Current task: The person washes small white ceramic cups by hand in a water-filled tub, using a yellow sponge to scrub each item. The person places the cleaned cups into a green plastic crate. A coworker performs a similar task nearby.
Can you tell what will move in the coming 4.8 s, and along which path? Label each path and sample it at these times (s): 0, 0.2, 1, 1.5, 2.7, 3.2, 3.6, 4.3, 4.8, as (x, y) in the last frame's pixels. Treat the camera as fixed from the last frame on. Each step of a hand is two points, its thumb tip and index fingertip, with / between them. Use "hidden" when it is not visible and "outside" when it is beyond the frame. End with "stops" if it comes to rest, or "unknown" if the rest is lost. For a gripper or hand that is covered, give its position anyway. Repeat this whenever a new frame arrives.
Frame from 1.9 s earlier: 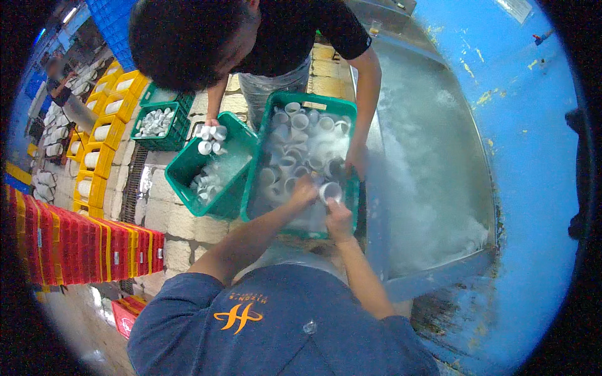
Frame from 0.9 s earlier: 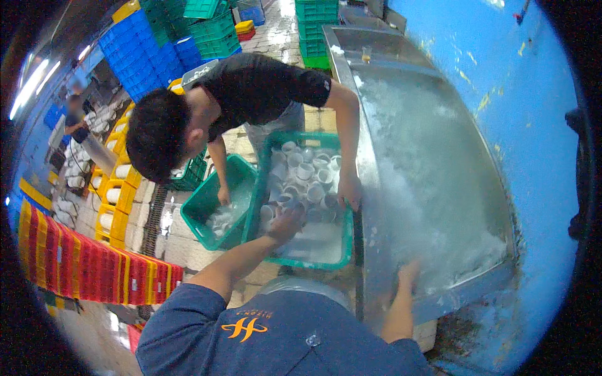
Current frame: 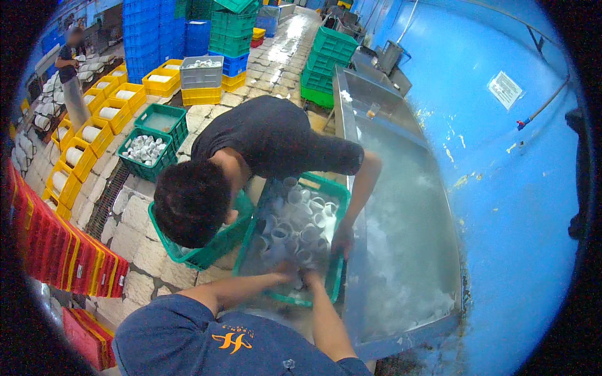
small white ceramic cup: (299, 279) (301, 274) (312, 269) (308, 277) (384, 308) hidden hidden hidden hidden
left hand: (303, 260)/(306, 262) (306, 267)/(309, 269) (314, 275)/(313, 270) (301, 262)/(300, 255) (289, 278)/(292, 270) (294, 286)/(296, 281) (296, 281)/(310, 276) (314, 278)/(312, 276) (317, 269)/(317, 265)
right hand: (297, 272)/(302, 270) (305, 267)/(305, 265) (320, 255)/(310, 259) (311, 279)/(307, 275) (382, 309)/(385, 308) (368, 316)/(376, 312) (362, 301)/(367, 298) (320, 272)/(325, 271) (327, 259)/(315, 263)

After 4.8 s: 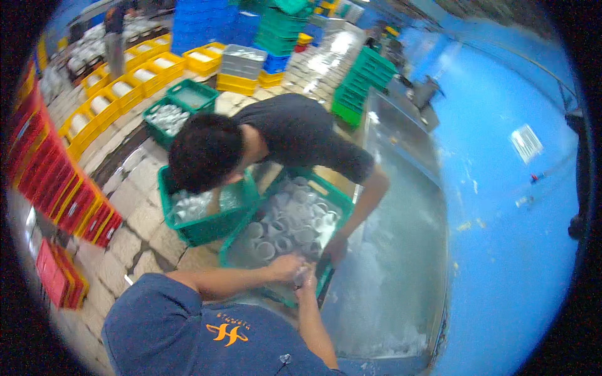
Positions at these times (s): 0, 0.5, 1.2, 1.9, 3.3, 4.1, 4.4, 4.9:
yellow sponge: hidden hidden hidden (306, 257) hidden hidden (299, 268) (297, 272)
small white ceramic cup: hidden hidden hidden hidden hidden (314, 281) (310, 281) (300, 274)
left hand: (303, 270)/(304, 266) (308, 275)/(309, 272) (312, 265)/(303, 273) (309, 258)/(309, 260) (282, 276)/(280, 273) (288, 279)/(289, 276) (293, 274)/(300, 268) (297, 281)/(302, 275)
right hand: (315, 264)/(303, 265) (324, 261)/(316, 260) (304, 287)/(302, 281) (301, 272)/(302, 268) (346, 329)/(354, 332) (334, 282)/(320, 273) (329, 277)/(314, 272) (309, 261)/(296, 270)

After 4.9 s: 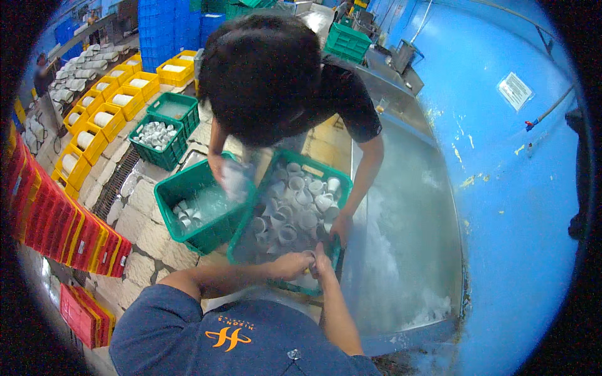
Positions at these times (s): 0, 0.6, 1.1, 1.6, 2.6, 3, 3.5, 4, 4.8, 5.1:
yellow sponge: (308, 259) (307, 264) (315, 264) (302, 253) (287, 262) (281, 265) (296, 257) (313, 247) hidden hidden
small white ceramic cup: (311, 260) (314, 269) (322, 281) (327, 262) (310, 245) (379, 287) hidden hidden hidden hidden
left hand: (308, 268)/(312, 261) (313, 267)/(315, 268) (309, 270)/(310, 270) (297, 265)/(303, 256) (309, 237)/(313, 240) (286, 270)/(283, 264) (310, 253)/(316, 245) (317, 262)/(321, 254) (305, 287)/(306, 285) (311, 284)/(310, 281)
right hand: (317, 246)/(306, 257) (325, 261)/(314, 261) (324, 290)/(325, 281) (322, 268)/(324, 265) (303, 258)/(304, 252) (373, 291)/(375, 289) (376, 293)/(386, 294) (348, 272)/(351, 266) (355, 270)/(343, 269) (353, 264)/(341, 260)

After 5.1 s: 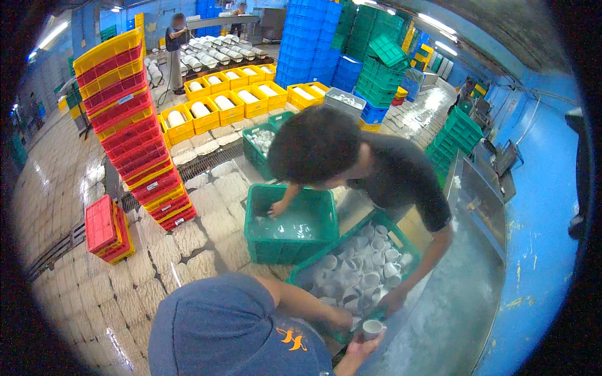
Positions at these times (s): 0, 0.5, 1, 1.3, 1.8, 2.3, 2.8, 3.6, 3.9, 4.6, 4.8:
yellow sponge: hidden (376, 311) (373, 307) (371, 305) (367, 301) (358, 297) (356, 281) (338, 277) (347, 284) (371, 299) (342, 287)
small white ceramic cup: (372, 330) (375, 323) (377, 317) (369, 308) (367, 306) (353, 310) (363, 308) (404, 358) outside hidden hidden
left hand: (339, 332)/(340, 329) (372, 315)/(370, 312) (370, 323)/(377, 319) (373, 315)/(376, 307) (367, 311)/(367, 310) (360, 303)/(358, 305) (348, 288)/(352, 287) (335, 283)/(336, 276) (328, 280)/(334, 276) (364, 301)/(368, 292) (335, 293)/(340, 283)
right hand: (387, 331)/(378, 324) (381, 318)/(377, 312) (380, 312)/(380, 307) (385, 306)/(373, 304) (379, 307)/(371, 303) (362, 310)/(358, 305) (358, 314)/(363, 308) (395, 359)/(400, 358) outside (382, 306)/(374, 296) (379, 312)/(371, 305)

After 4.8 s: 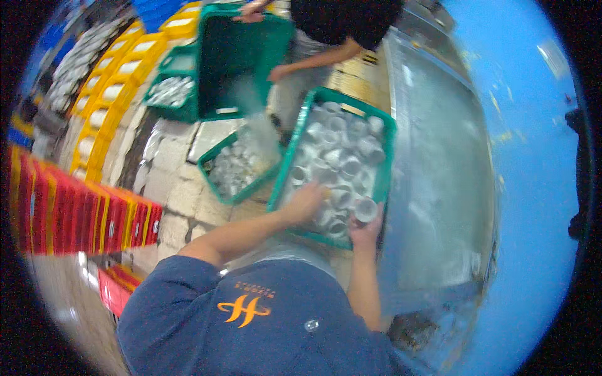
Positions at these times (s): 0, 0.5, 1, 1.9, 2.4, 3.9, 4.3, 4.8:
yellow sponge: (326, 195) (337, 185) (355, 201) hidden hidden (323, 179) (319, 186) (314, 195)
small white ceramic cup: (366, 210) (361, 198) (360, 196) (342, 201) (346, 205) (400, 215) (417, 259) hidden
left hand: (324, 205)/(323, 191) (333, 192)/(334, 187) (357, 212)/(359, 198) (337, 209)/(342, 198) (313, 206)/(315, 199) (321, 185)/(316, 181) (325, 204)/(329, 199) (319, 202)/(320, 195)
right hand: (381, 202)/(368, 198) (379, 193)/(364, 189) (367, 185)/(353, 187) (353, 189)/(340, 195) (344, 215)/(342, 205) (392, 224)/(394, 222) (408, 258)/(415, 255) (414, 252)/(423, 249)

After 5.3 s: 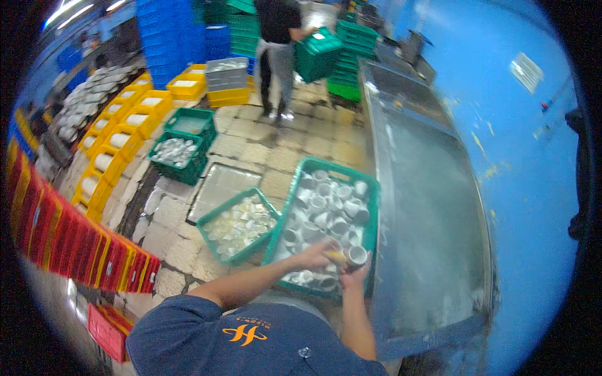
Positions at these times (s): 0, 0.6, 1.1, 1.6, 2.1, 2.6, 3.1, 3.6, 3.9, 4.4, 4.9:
yellow sponge: (336, 257) hidden hidden (340, 251) (337, 253) (325, 250) (339, 243) (341, 261) (308, 261) (303, 247) (314, 239)
small white ceramic cup: (357, 256) (345, 241) (342, 239) (346, 246) (341, 250) (331, 262) (335, 251) (407, 273) hidden hidden hidden
small white ceramic cup: hidden hidden hidden hidden hidden hidden hidden hidden (327, 283) (327, 283) (334, 254)
left hand: (331, 264)/(337, 248) (343, 252)/(345, 246) (351, 249)/(353, 242) (339, 245)/(343, 242) (330, 256)/(334, 247) (330, 246)/(329, 240) (332, 250)/(336, 241) (340, 265)/(337, 264) (302, 265)/(302, 258) (296, 250)/(299, 242) (317, 252)/(316, 244)
right hand: (369, 249)/(352, 244) (356, 238)/(350, 237) (350, 228)/(341, 237) (358, 238)/(349, 238) (355, 245)/(340, 241) (340, 259)/(332, 253) (333, 255)/(331, 247) (401, 277)/(411, 271) (416, 314)/(426, 308) (405, 288)/(415, 285) (351, 247)/(343, 246)

